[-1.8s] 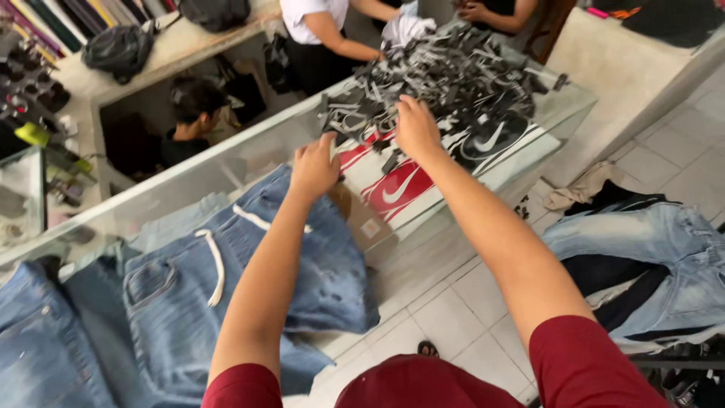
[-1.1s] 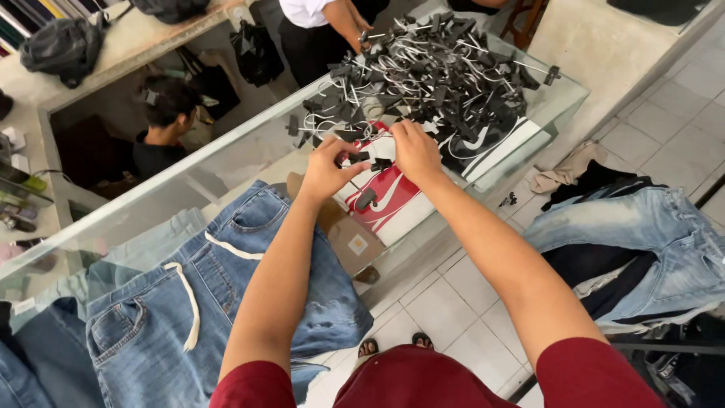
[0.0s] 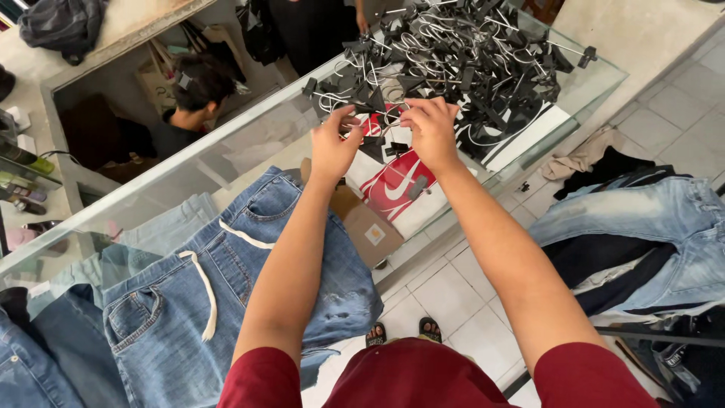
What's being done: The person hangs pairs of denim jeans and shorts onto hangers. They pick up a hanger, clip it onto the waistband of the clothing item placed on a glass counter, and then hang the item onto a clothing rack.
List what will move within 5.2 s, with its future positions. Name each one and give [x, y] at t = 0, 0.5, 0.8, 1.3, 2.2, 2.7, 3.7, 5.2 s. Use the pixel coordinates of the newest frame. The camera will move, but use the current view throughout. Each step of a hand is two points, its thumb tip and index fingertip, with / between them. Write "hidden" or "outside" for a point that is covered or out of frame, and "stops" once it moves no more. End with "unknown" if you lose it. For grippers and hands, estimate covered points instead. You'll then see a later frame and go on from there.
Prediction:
black clip hanger with metal hook: [373, 148] [383, 162] [412, 155] [435, 138] [318, 169] [170, 231] [192, 233] [184, 217]
left hand: [357, 129]/[355, 108] [349, 144]/[360, 121] [372, 121]/[371, 121] [392, 128]/[383, 140] [257, 185]/[255, 197] [120, 263]/[118, 272] [135, 276]/[141, 261] [133, 286]/[109, 275]
right hand: [398, 116]/[404, 121] [399, 118]/[401, 126] [432, 108]/[431, 119] [494, 115]/[492, 95] [371, 137]/[373, 141] [205, 194]/[218, 198] [234, 205]/[235, 189] [103, 260]/[121, 253]

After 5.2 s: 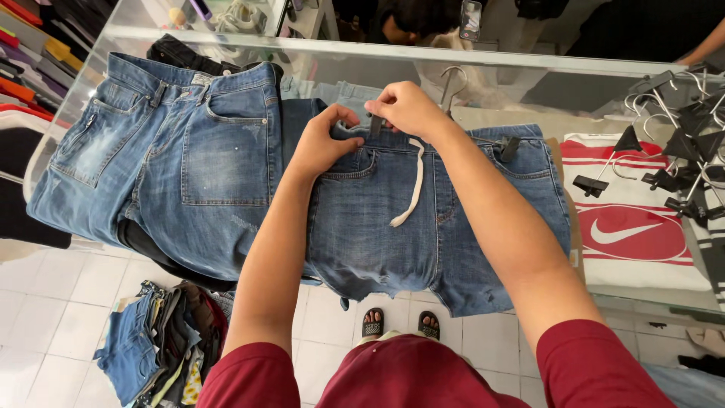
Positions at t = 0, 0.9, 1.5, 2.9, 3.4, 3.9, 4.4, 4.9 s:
black clip hanger with metal hook: [446, 120] [440, 127] [438, 130] [439, 126] [443, 124] [440, 130] [440, 128] [470, 110]
denim shorts with white drawstring: [431, 215] [435, 218] [436, 221] [439, 226] [442, 224] [445, 239] [445, 239] [486, 223]
left hand: [362, 143]/[356, 120] [364, 130]/[356, 114] [374, 135]/[375, 123] [521, 112]/[510, 115] [520, 109]/[510, 112] [479, 136]/[496, 105] [409, 143]/[409, 115] [413, 118]/[401, 109]
right hand: [367, 106]/[375, 109] [358, 120]/[374, 112] [503, 147]/[504, 119] [512, 138]/[511, 133] [515, 134]/[516, 124] [502, 137]/[499, 118] [438, 111]/[454, 114] [464, 89]/[471, 98]

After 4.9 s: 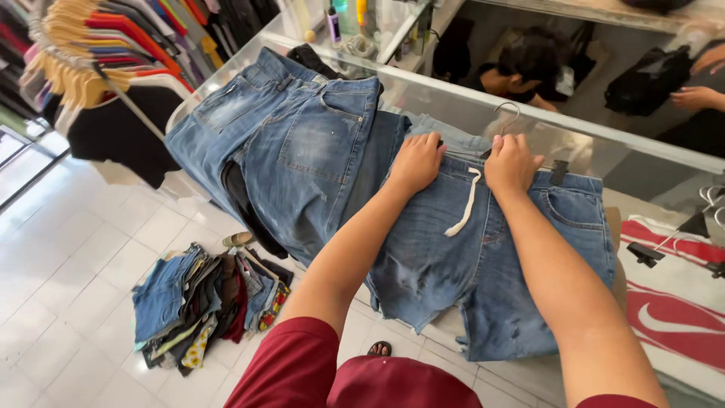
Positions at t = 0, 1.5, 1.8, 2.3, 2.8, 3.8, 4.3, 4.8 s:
black clip hanger with metal hook: [494, 151] outside outside outside outside outside hidden hidden
denim shorts with white drawstring: [481, 249] outside outside outside outside outside stops
left hand: [445, 148]/[438, 139] outside outside outside outside outside [280, 250]/[268, 239] [277, 183]/[268, 172]
right hand: [496, 136]/[502, 146] [238, 399]/[252, 377] outside outside outside outside [288, 189]/[291, 174] [315, 141]/[332, 132]

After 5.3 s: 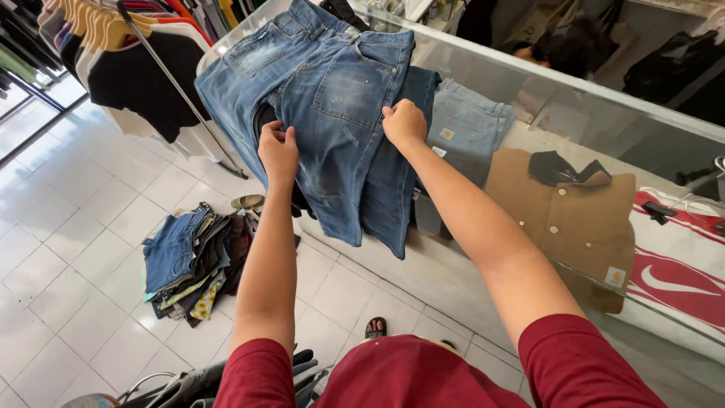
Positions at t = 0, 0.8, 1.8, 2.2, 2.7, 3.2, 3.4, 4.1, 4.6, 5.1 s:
denim shorts with patch pockets: [312, 96] [441, 162] [508, 188] [478, 172] [484, 165] [487, 170] [487, 165] [478, 172] [477, 176] [468, 180]
left hand: [290, 128]/[280, 123] [433, 186]/[429, 194] [457, 122]/[455, 104] [455, 112]/[451, 107] [452, 98]/[444, 92] [453, 101]/[449, 96] [448, 92]/[447, 92] [457, 93]/[456, 89] [464, 98]/[460, 93] [470, 105]/[469, 98]
right hand: [384, 109]/[391, 114] [522, 149]/[523, 154] [570, 150]/[583, 142] [516, 128]/[519, 121] [523, 130]/[532, 124] [531, 110]/[538, 111] [529, 107]/[545, 104] [548, 138]/[553, 123] [561, 131]/[561, 120] [551, 132]/[557, 130]

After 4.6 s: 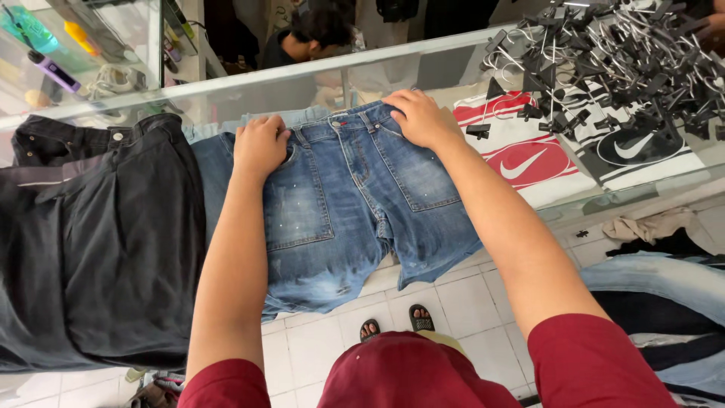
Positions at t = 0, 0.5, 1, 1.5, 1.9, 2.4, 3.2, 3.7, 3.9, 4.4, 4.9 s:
denim shorts with patch pockets: [360, 204] [353, 208] [349, 209] [353, 185] stops
left hand: [287, 135]/[280, 133] [299, 139]/[292, 133] [291, 134]/[293, 131] [316, 141]/[303, 128] [488, 114]/[478, 98] [541, 100]/[531, 85] [534, 94]/[543, 71] [527, 101]/[542, 87] [526, 104]/[555, 86] [536, 100]/[544, 95] [535, 96]/[544, 79]
right hand: [392, 112]/[384, 102] [382, 113]/[385, 109] [376, 97]/[386, 89] [401, 131]/[394, 115] [542, 111]/[545, 115] [577, 126]/[584, 110] [594, 94]/[595, 89] [581, 77]/[570, 77] [582, 74]/[576, 77] [602, 77]/[581, 81] [590, 79]/[576, 77]

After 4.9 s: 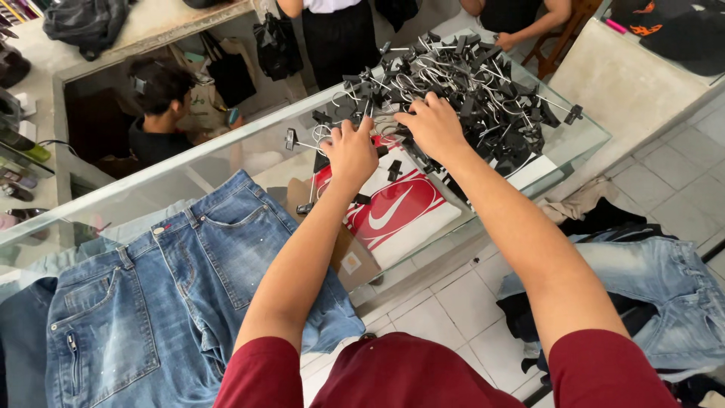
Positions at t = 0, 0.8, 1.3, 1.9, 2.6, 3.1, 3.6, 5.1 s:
black clip hanger with metal hook: hidden hidden [462, 104] [462, 120] [464, 135] [457, 136] [446, 125] [110, 230]
left hand: [368, 146]/[368, 131] [372, 98]/[373, 92] [372, 118]/[377, 106] [448, 140]/[449, 102] [411, 123]/[409, 129] [399, 124]/[395, 119] [381, 116]/[385, 124] [26, 267]/[50, 267]
right hand: [412, 120]/[400, 119] [421, 126]/[414, 119] [473, 108]/[466, 79] [479, 110]/[491, 109] [520, 137]/[518, 138] [519, 142]/[522, 141] [517, 116]/[513, 115] [167, 182]/[169, 183]

